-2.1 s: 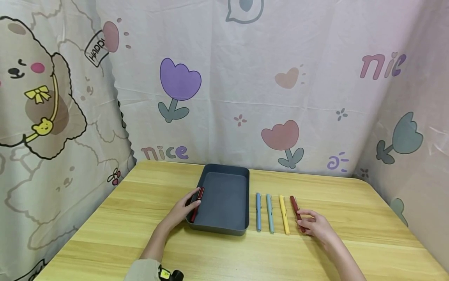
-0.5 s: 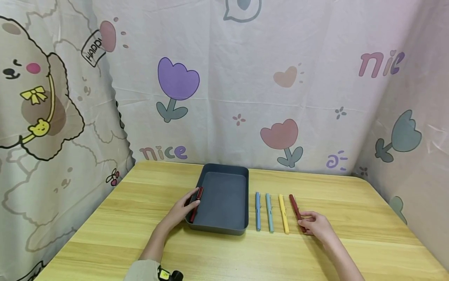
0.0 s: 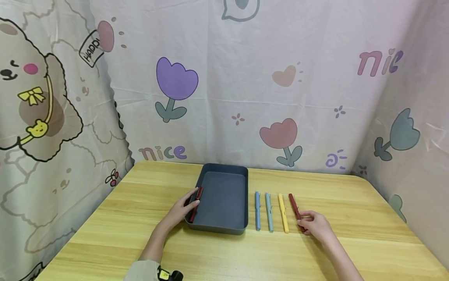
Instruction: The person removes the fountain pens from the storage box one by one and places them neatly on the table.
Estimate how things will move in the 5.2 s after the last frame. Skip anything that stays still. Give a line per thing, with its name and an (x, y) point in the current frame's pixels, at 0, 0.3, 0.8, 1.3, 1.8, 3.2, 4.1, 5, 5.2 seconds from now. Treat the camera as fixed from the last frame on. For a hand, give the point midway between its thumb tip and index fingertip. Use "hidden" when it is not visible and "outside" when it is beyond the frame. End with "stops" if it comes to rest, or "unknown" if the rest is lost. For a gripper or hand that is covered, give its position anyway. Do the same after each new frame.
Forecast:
right hand: (297, 221) (296, 221) (297, 222) (296, 222) (296, 223) (297, 220) (285, 212) (231, 206) (219, 206)

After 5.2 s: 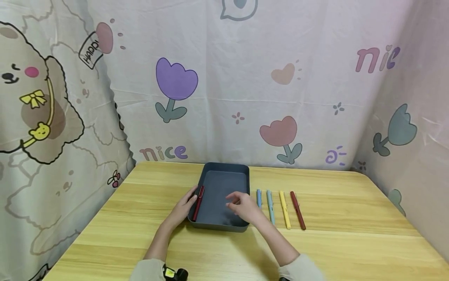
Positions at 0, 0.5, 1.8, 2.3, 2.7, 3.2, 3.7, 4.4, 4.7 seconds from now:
glossy dark red fountain pen: (199, 204) (199, 204) (200, 204) (202, 205) (203, 205) (206, 204) (206, 204) (208, 202) (212, 201)
right hand: (222, 204) (197, 206) (193, 206) (193, 209) (194, 210) (196, 209) (198, 209) (200, 205) (204, 204)

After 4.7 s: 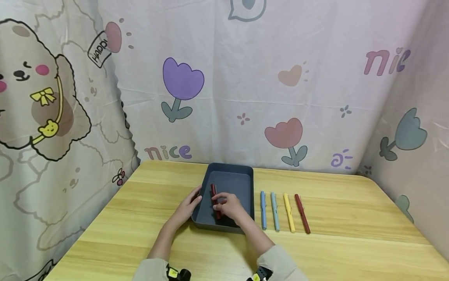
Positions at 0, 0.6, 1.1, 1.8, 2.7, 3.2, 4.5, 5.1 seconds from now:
glossy dark red fountain pen: (216, 201) (226, 199) (233, 199) (249, 201) (273, 202) (286, 201) (305, 203) (309, 205)
right hand: (208, 205) (218, 202) (226, 202) (242, 203) (267, 204) (281, 204) (299, 205) (304, 206)

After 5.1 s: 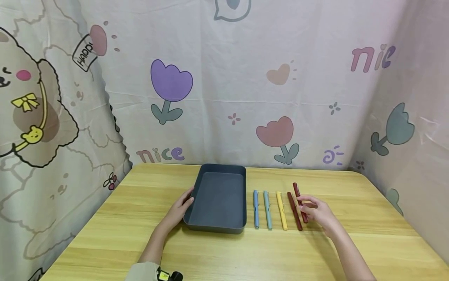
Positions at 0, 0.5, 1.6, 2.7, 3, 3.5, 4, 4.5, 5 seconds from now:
glossy dark red fountain pen: (300, 203) (302, 205) (305, 208) stops
right hand: (296, 204) (298, 207) (300, 210) (303, 211) (303, 213) stops

